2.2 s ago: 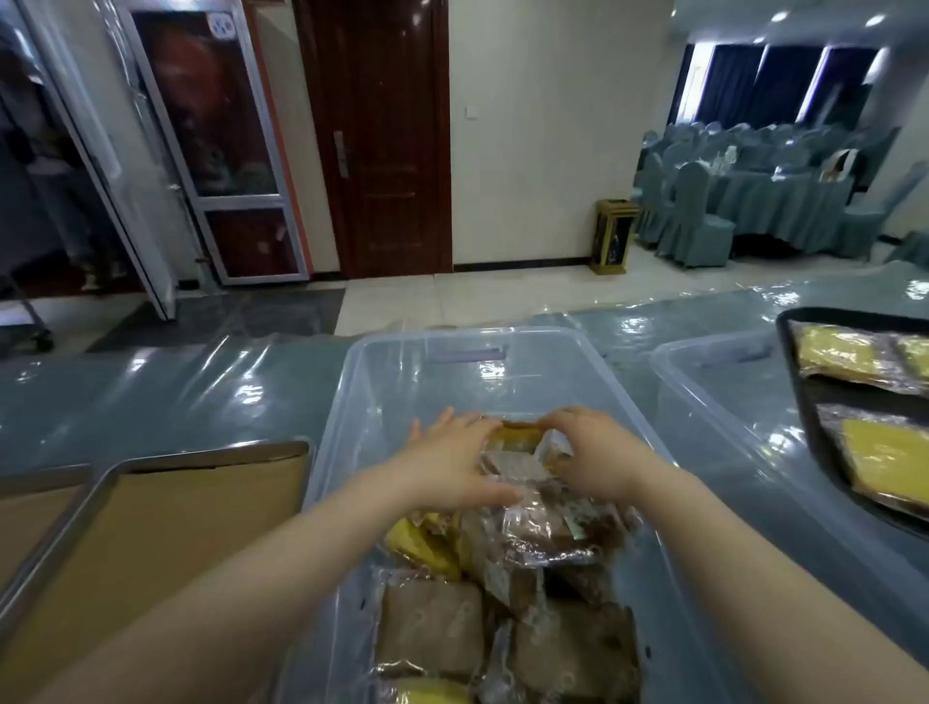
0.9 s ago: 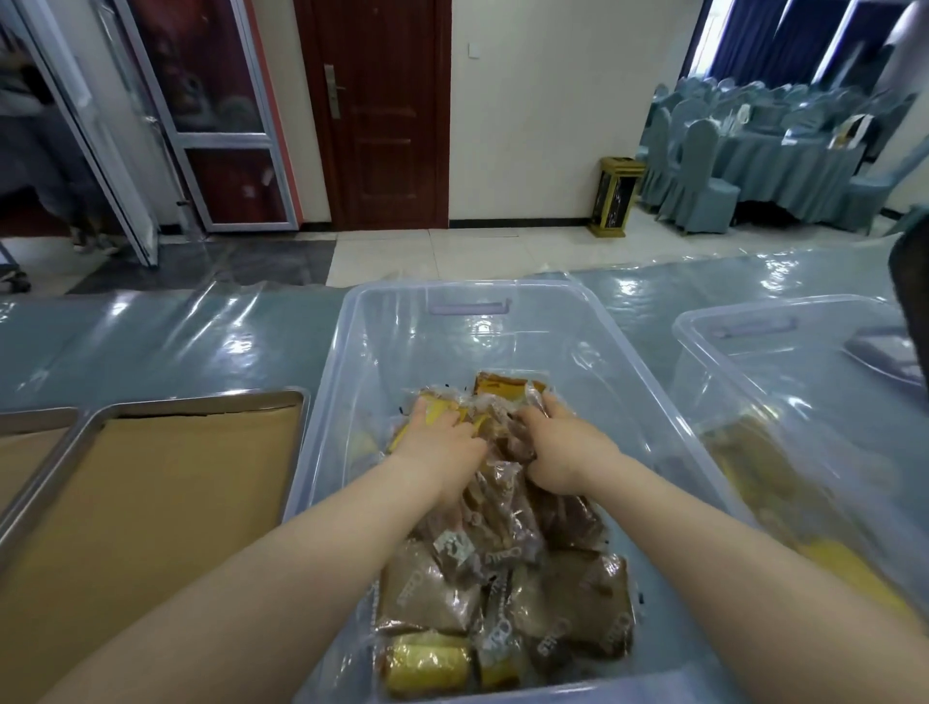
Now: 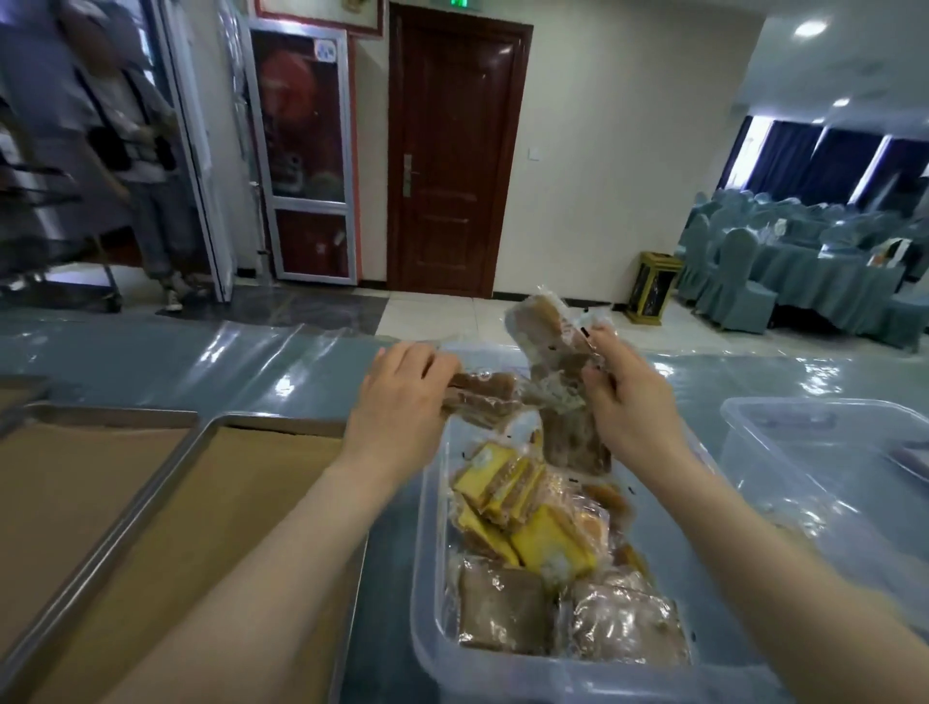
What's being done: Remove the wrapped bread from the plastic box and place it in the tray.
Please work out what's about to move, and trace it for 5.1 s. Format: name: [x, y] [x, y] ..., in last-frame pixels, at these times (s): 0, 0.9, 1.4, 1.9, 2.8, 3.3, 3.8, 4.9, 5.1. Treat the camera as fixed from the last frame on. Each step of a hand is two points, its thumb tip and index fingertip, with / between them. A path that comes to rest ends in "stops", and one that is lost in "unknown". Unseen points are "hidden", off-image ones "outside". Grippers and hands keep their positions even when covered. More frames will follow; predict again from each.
bunch of wrapped brown bread slices: [476, 398] [120, 541] [117, 624] [126, 643] stops
bunch of wrapped brown bread slices: [563, 377] [226, 543] [233, 608] [251, 604] stops
wrapped brown bread slice: [504, 607] [504, 607] [504, 607] [504, 607] [504, 607] [502, 627] [501, 643] [543, 501] [546, 512]
wrapped brown bread slice: [624, 624] [624, 624] [624, 624] [624, 624] [624, 624] [636, 624] [619, 631] [609, 452] [610, 457]
left hand: [437, 400]/[450, 367] [90, 548]/[89, 515] [132, 657]/[153, 591] [197, 566]/[210, 495] [516, 515]/[530, 482] [502, 603]/[505, 566] [497, 612]/[499, 576] [519, 482]/[549, 457] [532, 483]/[543, 468]
right hand: [588, 364]/[579, 326] [224, 500]/[214, 477] [169, 676]/[192, 605] [241, 530]/[238, 501] [594, 619]/[569, 545] [623, 581]/[588, 527] [635, 629]/[616, 584] [641, 460]/[642, 449] [641, 466]/[640, 453]

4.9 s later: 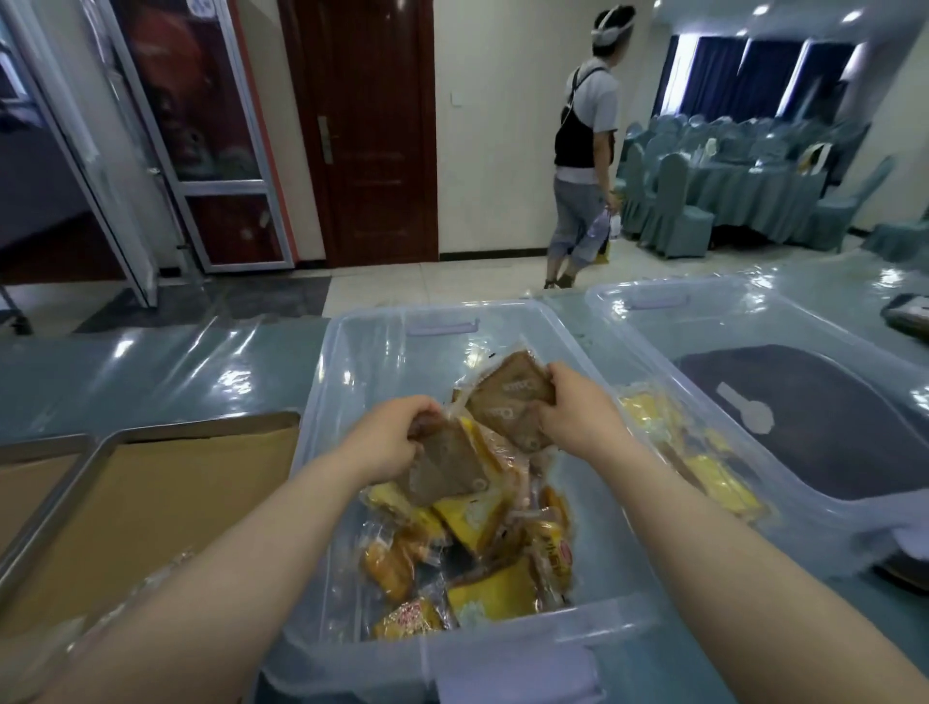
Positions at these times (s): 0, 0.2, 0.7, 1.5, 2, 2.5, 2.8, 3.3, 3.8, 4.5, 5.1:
wrapped brown bread slice: [443, 462] [449, 472] [429, 377] [8, 570] [32, 671] [54, 655] stops
wrapped brown bread slice: [511, 399] [514, 404] [520, 367] [116, 507] [154, 599] [167, 558] stops
bunch of wrapped yellow bread slices: [418, 444] [418, 444] [418, 444] [418, 444] [418, 444] [418, 444] [418, 444] [418, 444] [420, 429] [413, 423] [403, 423]
bunch of wrapped yellow bread slices: [476, 515] [476, 515] [476, 515] [476, 515] [476, 515] [476, 515] [476, 515] [467, 505] [530, 428] [486, 402] [477, 406]
left hand: [418, 447]/[446, 416] [433, 445]/[443, 428] [395, 345]/[412, 329] outside outside outside [121, 495]/[139, 412] [372, 442]/[382, 386] [408, 501]/[468, 435] [410, 461]/[443, 422] [414, 459]/[441, 427]
right hand: [541, 402]/[540, 391] [541, 408]/[539, 396] [529, 372]/[532, 360] [84, 522]/[89, 503] [80, 685]/[77, 617] outside/[30, 468] [320, 446]/[313, 415] [461, 487]/[478, 478] [528, 398]/[526, 394] [511, 394]/[502, 380] [495, 399]/[491, 400]

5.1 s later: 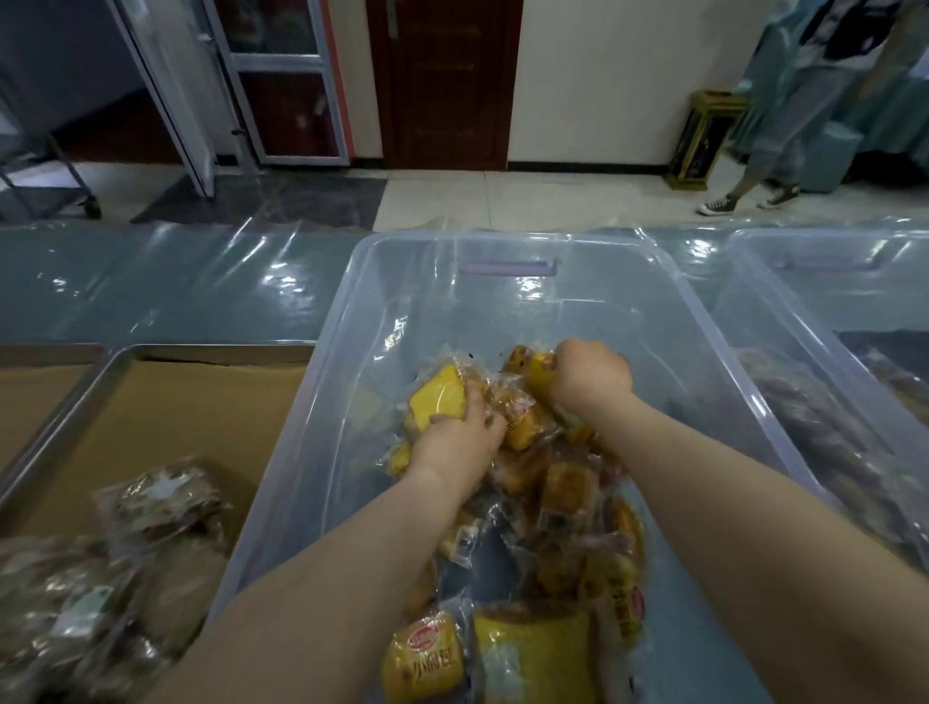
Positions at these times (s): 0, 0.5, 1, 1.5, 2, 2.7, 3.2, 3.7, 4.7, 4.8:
bunch of wrapped yellow bread slices: [443, 399] [478, 347] [353, 267] outside outside outside stops
bunch of wrapped yellow bread slices: [540, 375] [549, 294] [470, 215] outside outside outside stops
wrapped yellow bread slice: hidden [418, 427] [418, 427] [418, 427] [418, 427] [418, 427] [418, 427] [418, 427] [426, 449] [442, 447]
wrapped yellow bread slice: [534, 656] [534, 656] [534, 656] [534, 656] [534, 656] [534, 656] [534, 656] [534, 667] [597, 447] [596, 453]
left hand: [452, 445]/[492, 406] [457, 359]/[468, 345] [278, 350]/[252, 330] outside outside outside [215, 498]/[233, 421] [438, 564]/[444, 467] [425, 410]/[422, 355] [422, 419]/[423, 364]
right hand: [568, 377]/[563, 378] [591, 304]/[583, 308] [462, 221]/[470, 219] outside outside outside [429, 466]/[421, 435] [523, 660]/[509, 581] [604, 431]/[618, 433] [615, 437]/[609, 428]

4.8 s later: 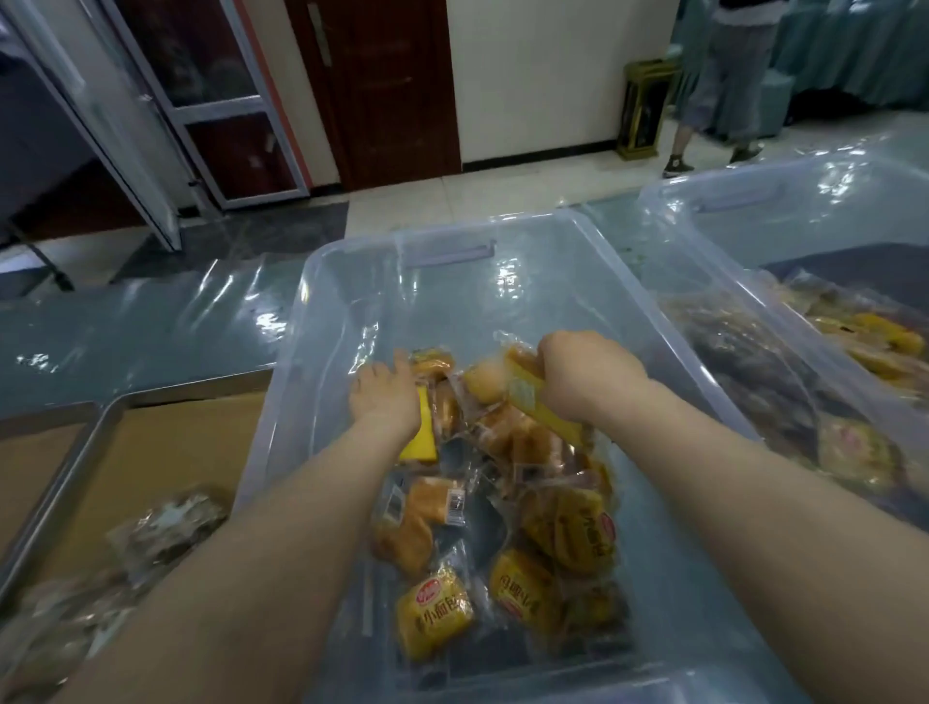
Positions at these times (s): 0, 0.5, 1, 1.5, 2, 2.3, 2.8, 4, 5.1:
wrapped yellow bread slice: [418, 425] [429, 402] outside outside outside outside hidden hidden hidden
wrapped yellow bread slice: [540, 395] [524, 385] [117, 262] outside outside outside outside stops
bunch of small wrapped buns: [515, 428] [515, 428] [515, 428] hidden hidden hidden hidden [509, 406] [516, 371]
left hand: [397, 405]/[390, 356] [403, 377]/[404, 376] outside outside outside outside outside [379, 437]/[375, 366] [372, 455]/[373, 415]
right hand: [558, 380]/[552, 373] [531, 370]/[543, 371] [117, 263]/[66, 241] outside outside outside outside [491, 423]/[478, 344] [481, 373]/[462, 298]

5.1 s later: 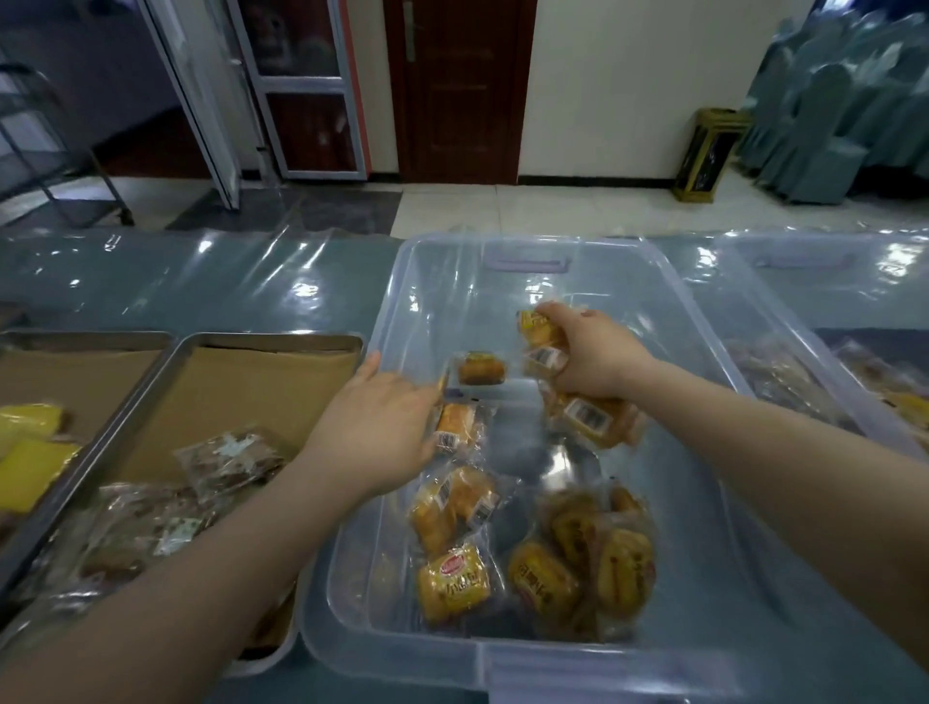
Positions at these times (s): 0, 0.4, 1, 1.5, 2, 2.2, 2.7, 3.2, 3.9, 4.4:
bunch of small wrapped buns: [454, 534] [457, 545] [448, 549] [457, 529] [494, 428] [499, 398] [180, 261] outside outside outside
bunch of small wrapped buns: [573, 380] [568, 377] [565, 426] [575, 409] [593, 392] [607, 370] [302, 220] outside outside outside
left hand: [443, 426]/[446, 392] [485, 524]/[523, 449] [450, 541]/[508, 464] [469, 494]/[505, 458] [483, 414]/[515, 342] [485, 388]/[524, 300] [144, 311]/outside outside outside outside
right hand: [542, 375]/[535, 305] [560, 368]/[544, 299] [571, 423]/[537, 364] [576, 396]/[550, 339] [574, 390]/[578, 302] [585, 371]/[602, 272] [197, 216]/[206, 6] outside outside outside

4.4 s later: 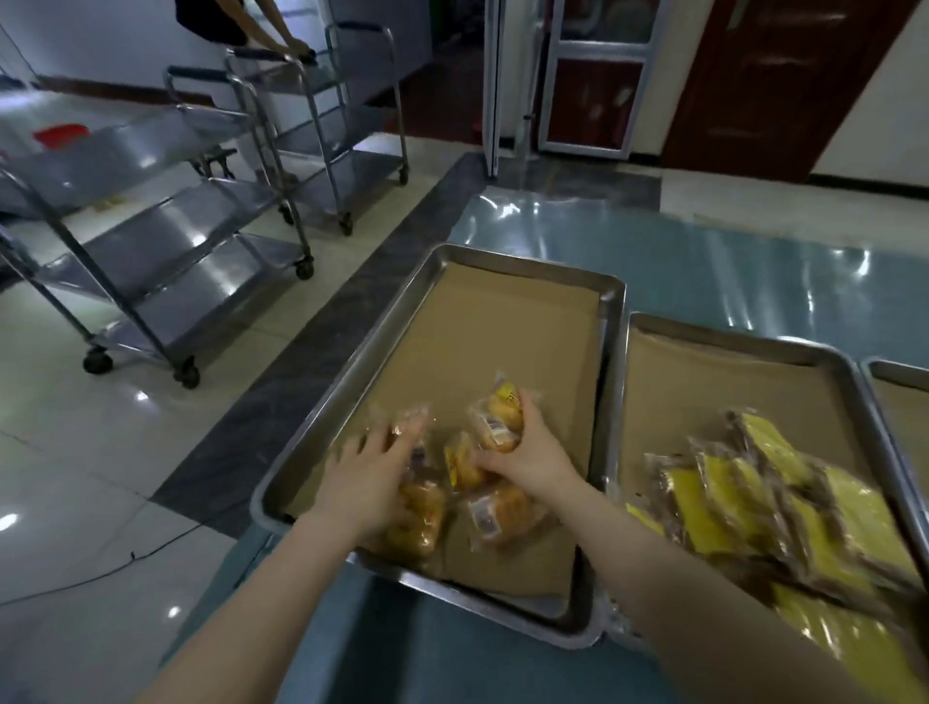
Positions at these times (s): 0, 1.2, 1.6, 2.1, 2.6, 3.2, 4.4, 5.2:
bunch of small wrapped buns: [411, 494] [360, 454] [360, 454] hidden hidden hidden hidden hidden
bunch of small wrapped buns: [493, 464] [462, 467] [462, 467] hidden hidden hidden hidden hidden
left hand: [417, 505]/[422, 400] [868, 473]/[910, 367] outside outside outside outside outside outside
right hand: [465, 454]/[518, 385] outside outside outside outside outside outside outside

